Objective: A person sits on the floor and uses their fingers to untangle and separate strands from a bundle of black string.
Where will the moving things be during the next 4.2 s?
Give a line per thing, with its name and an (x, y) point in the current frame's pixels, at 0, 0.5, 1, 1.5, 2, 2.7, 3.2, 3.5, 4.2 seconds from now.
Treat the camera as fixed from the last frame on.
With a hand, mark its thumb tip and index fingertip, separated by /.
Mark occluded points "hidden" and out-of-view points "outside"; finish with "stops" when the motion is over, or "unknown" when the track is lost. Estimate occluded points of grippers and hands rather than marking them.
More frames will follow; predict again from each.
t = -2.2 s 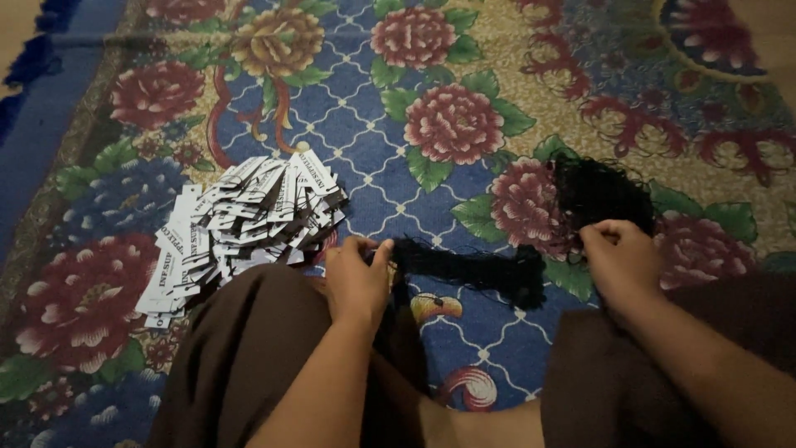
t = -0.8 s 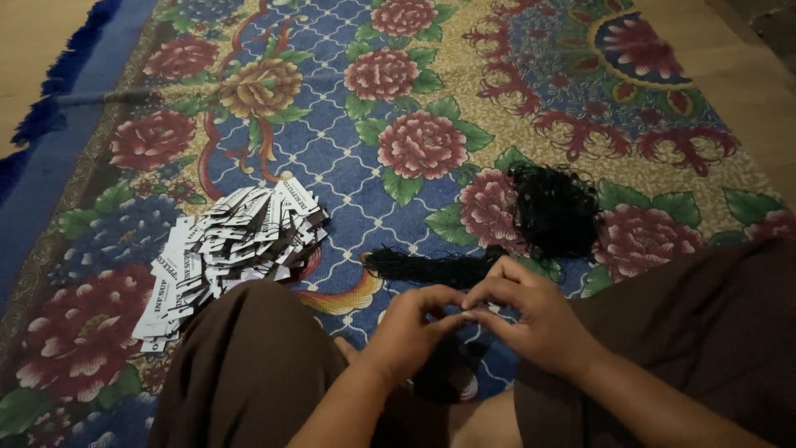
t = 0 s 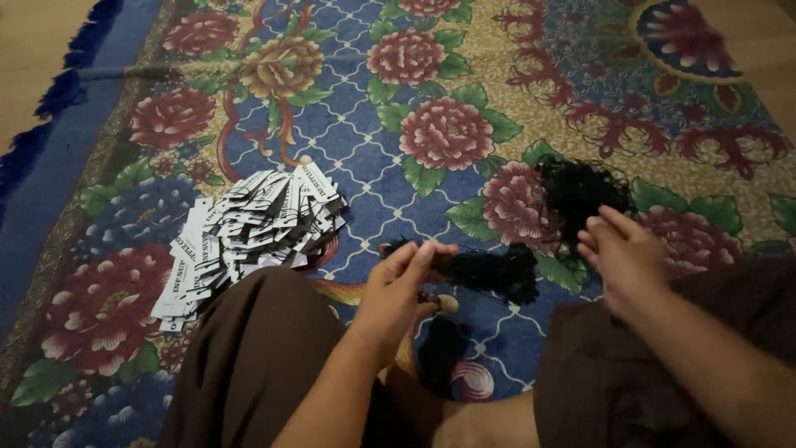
thin black string: (510, 250) (471, 301) (483, 287) (466, 252) (459, 252) hidden hidden hidden hidden
left hand: (430, 245)/(454, 256) (478, 312)/(477, 310) (461, 299)/(463, 303) (384, 239)/(388, 253) (389, 247)/(387, 245) (386, 240)/(375, 243) (375, 244)/(370, 242) (369, 248)/(367, 242) (369, 251)/(367, 243)
right hand: (596, 227)/(604, 212) (488, 311)/(474, 295) (501, 289)/(498, 286) (545, 251)/(545, 252) (532, 266)/(531, 267) (543, 254)/(544, 255) (605, 224)/(603, 201) (602, 226)/(605, 211) (576, 208)/(584, 203)

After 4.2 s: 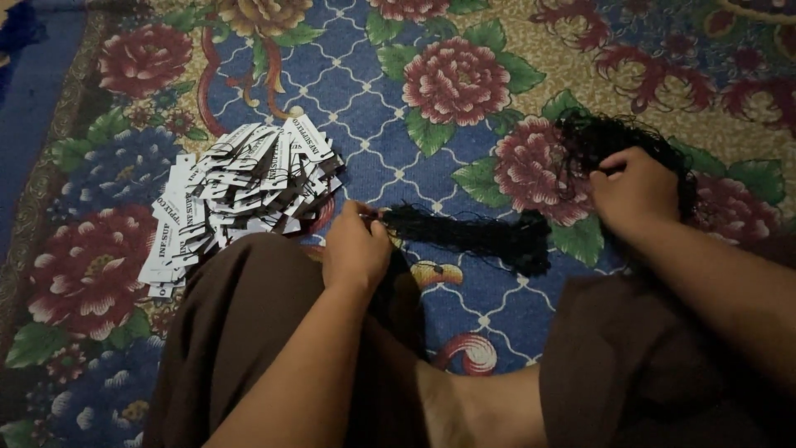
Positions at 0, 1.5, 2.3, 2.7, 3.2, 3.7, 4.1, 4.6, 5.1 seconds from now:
thin black string: hidden (517, 227) (565, 198) (455, 220) (455, 227) hidden hidden hidden hidden
thin black string: hidden hidden hidden hidden hidden hidden (564, 196) (486, 257) (481, 231)
left hand: (371, 227)/(370, 218) (531, 238)/(534, 236) (414, 209)/(414, 199) (377, 223)/(377, 224) (381, 229)/(373, 228) (385, 224)/(370, 220) (391, 225)/(377, 221) (489, 284)/(498, 236) (463, 231)/(458, 227)
right hand: (600, 180)/(609, 174) (520, 234)/(517, 221) (573, 198)/(577, 195) (545, 232)/(548, 228) (532, 241)/(539, 238) (558, 212)/(559, 194) (566, 204)/(572, 199) (494, 264)/(489, 248) (510, 246)/(505, 234)

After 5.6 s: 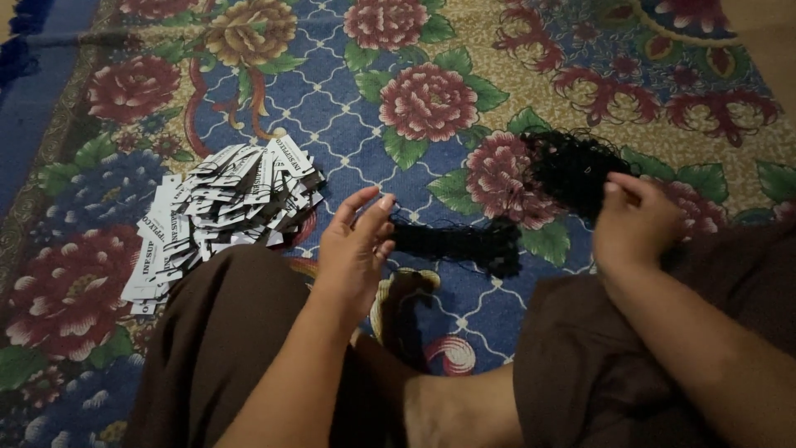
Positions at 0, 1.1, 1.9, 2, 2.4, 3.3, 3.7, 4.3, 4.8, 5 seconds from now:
thin black string: (498, 199) (465, 223) (435, 225) (437, 228) hidden hidden hidden hidden hidden hidden
thin black string: hidden hidden hidden hidden hidden (504, 208) (475, 247) (443, 222) (445, 231) (443, 233)
left hand: (384, 207)/(376, 191) (417, 230)/(414, 232) (365, 230)/(364, 228) (370, 232)/(368, 234) (376, 234)/(363, 235) (430, 241)/(417, 203) (460, 256)/(468, 252) (378, 222)/(385, 230) (375, 228)/(372, 234) (375, 232)/(368, 237)
right hand: (615, 193)/(612, 182) (517, 220)/(516, 211) (510, 236)/(508, 226) (510, 238)/(507, 228) (522, 224)/(526, 220) (514, 202)/(520, 196) (485, 246)/(486, 241) (517, 231)/(503, 224) (516, 247)/(519, 222) (518, 245)/(519, 224)

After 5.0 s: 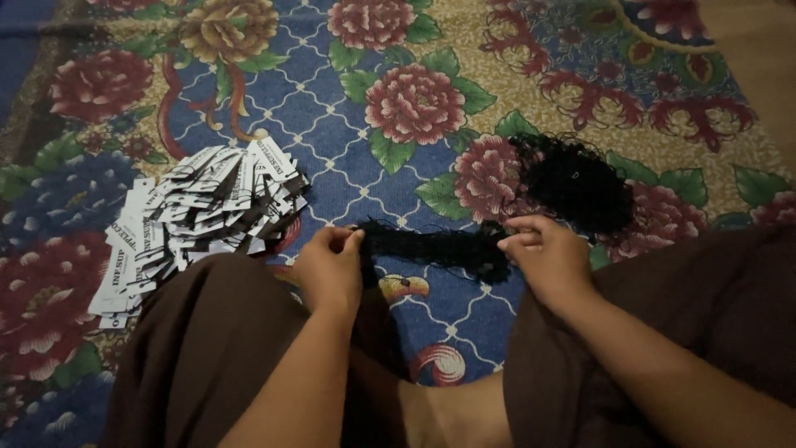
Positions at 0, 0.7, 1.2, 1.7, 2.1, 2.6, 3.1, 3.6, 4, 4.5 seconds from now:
thin black string: hidden hidden (574, 184) (460, 279) (458, 238) (435, 227) (432, 238) hidden hidden hidden
thin black string: hidden hidden hidden hidden hidden hidden hidden hidden (523, 194) (458, 277)
left hand: (361, 237)/(353, 241) (330, 231)/(326, 234) (333, 233)/(330, 233) (458, 303)/(463, 279) (428, 248)/(431, 252) (363, 238)/(364, 238) (358, 242)/(358, 242) (361, 235)/(343, 237) (361, 235)/(344, 237) (459, 297)/(470, 251)
right hand: (505, 249)/(506, 227) (512, 227)/(508, 216) (583, 182)/(585, 180) (471, 285)/(458, 275) (493, 237)/(496, 229) (511, 229)/(515, 219) (503, 247)/(502, 238) (529, 208)/(531, 200) (526, 203)/(532, 195) (466, 284)/(464, 273)

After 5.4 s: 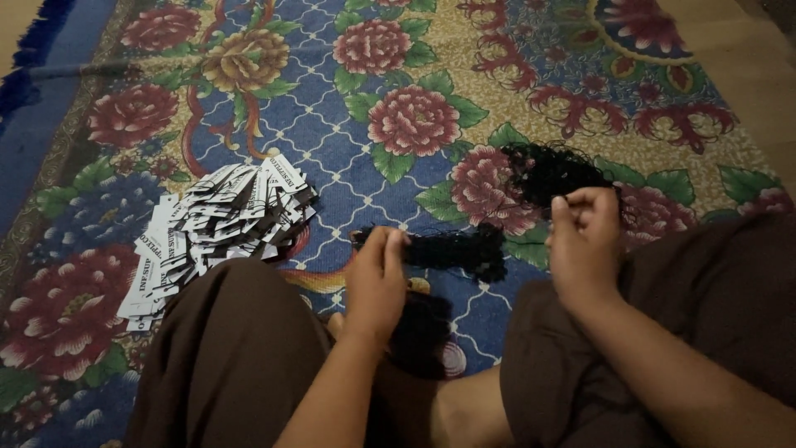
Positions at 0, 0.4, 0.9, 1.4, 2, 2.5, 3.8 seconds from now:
thin black string: (479, 241) (444, 235) (430, 236) (430, 239) hidden hidden hidden
thin black string: hidden hidden hidden hidden (534, 206) (465, 255) (420, 242)
left hand: (399, 239)/(414, 252) (368, 240)/(377, 249) (362, 236)/(358, 239) (365, 240)/(353, 242) (375, 234)/(357, 237) (466, 263)/(464, 259) (352, 233)/(346, 235)
right hand: (559, 204)/(568, 200) (519, 226)/(526, 222) (504, 243)/(506, 243) (499, 246)/(500, 246) (535, 215)/(538, 209) (473, 263)/(469, 258) (486, 259)/(483, 234)

